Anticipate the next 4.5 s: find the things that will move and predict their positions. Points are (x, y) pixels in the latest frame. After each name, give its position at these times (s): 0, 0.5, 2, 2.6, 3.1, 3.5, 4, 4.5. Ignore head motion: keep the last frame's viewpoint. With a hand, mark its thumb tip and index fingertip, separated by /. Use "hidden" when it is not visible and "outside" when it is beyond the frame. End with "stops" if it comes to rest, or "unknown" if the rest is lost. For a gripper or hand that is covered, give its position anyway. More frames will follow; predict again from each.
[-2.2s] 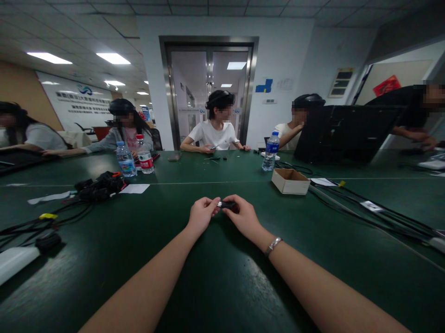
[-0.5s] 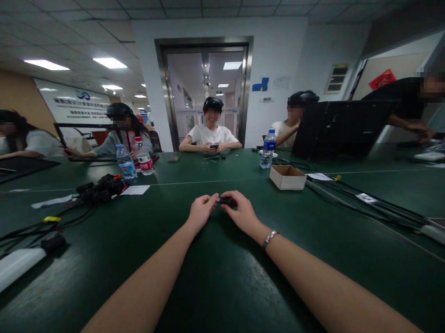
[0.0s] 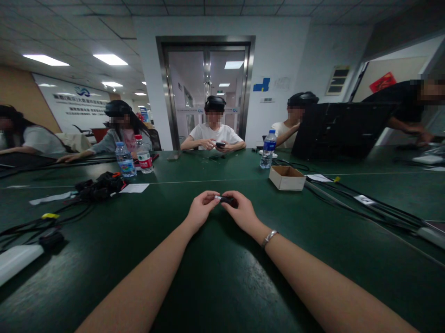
left hand: (221, 200)/(220, 196) (219, 198)/(218, 191) (217, 199)/(218, 201) (214, 203)/(218, 195) (208, 194)/(212, 203) (211, 197)/(211, 210) (214, 198)/(213, 207) (213, 197)/(209, 213)

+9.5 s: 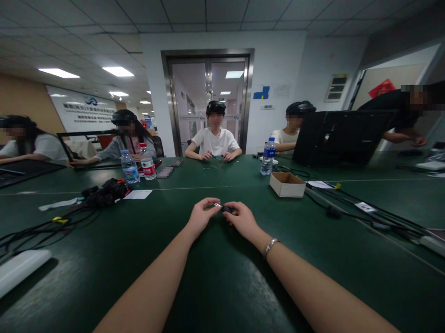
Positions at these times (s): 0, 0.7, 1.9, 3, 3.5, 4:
left hand: (220, 207)/(219, 202) (219, 205)/(218, 202) (220, 203)/(217, 205) (220, 206)/(219, 202) (219, 203)/(216, 207) (214, 200)/(211, 213)

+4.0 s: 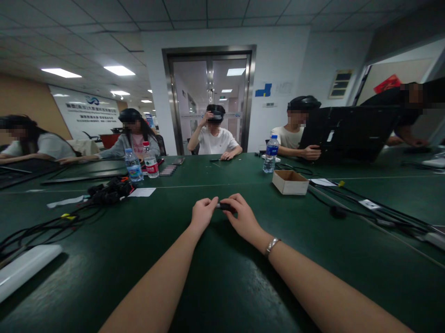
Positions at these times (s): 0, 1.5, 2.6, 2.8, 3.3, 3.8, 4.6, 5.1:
left hand: (218, 197)/(215, 210) (223, 201)/(222, 198) (222, 201)/(222, 207) (221, 202)/(223, 205) (223, 200)/(221, 195) (224, 203)/(222, 196) (221, 203)/(221, 199) (220, 204)/(220, 201)

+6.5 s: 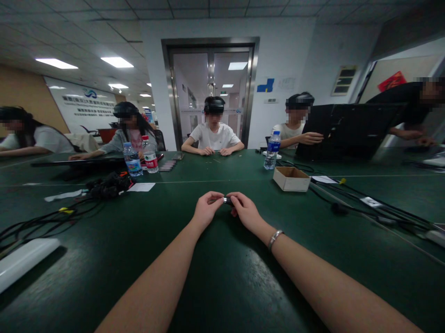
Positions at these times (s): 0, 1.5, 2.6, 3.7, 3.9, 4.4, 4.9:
small silver metal nut: (225, 199) (224, 199) (224, 202) hidden hidden hidden (87, 217)
left hand: (225, 200)/(224, 197) (224, 202)/(225, 196) (223, 197)/(218, 207) (223, 192)/(221, 200) (225, 191)/(228, 190) (161, 193)/(160, 196) (91, 217)/(86, 223)
right hand: (231, 197)/(227, 198) (230, 207)/(227, 201) (228, 210)/(224, 203) (222, 209)/(224, 190) (224, 202)/(231, 185) (272, 194)/(270, 181) (358, 219)/(370, 214)

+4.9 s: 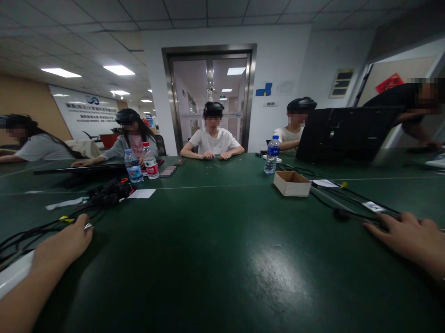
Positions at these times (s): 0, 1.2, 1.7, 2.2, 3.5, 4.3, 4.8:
black knob with threaded metal stud: (341, 215) hidden (249, 210) hidden (228, 200) (229, 204) (230, 204)
small silver metal nut: (88, 227) hidden (122, 203) stops
left hand: (93, 225)/(88, 231) (87, 225)/(80, 229) (186, 217)/(194, 207) (230, 217)/(232, 209) (220, 201)/(216, 199) stops
right hand: (362, 224)/(375, 218) (337, 213)/(332, 212) (245, 210)/(243, 207) (225, 209)/(229, 209) (227, 206)/(228, 201) stops

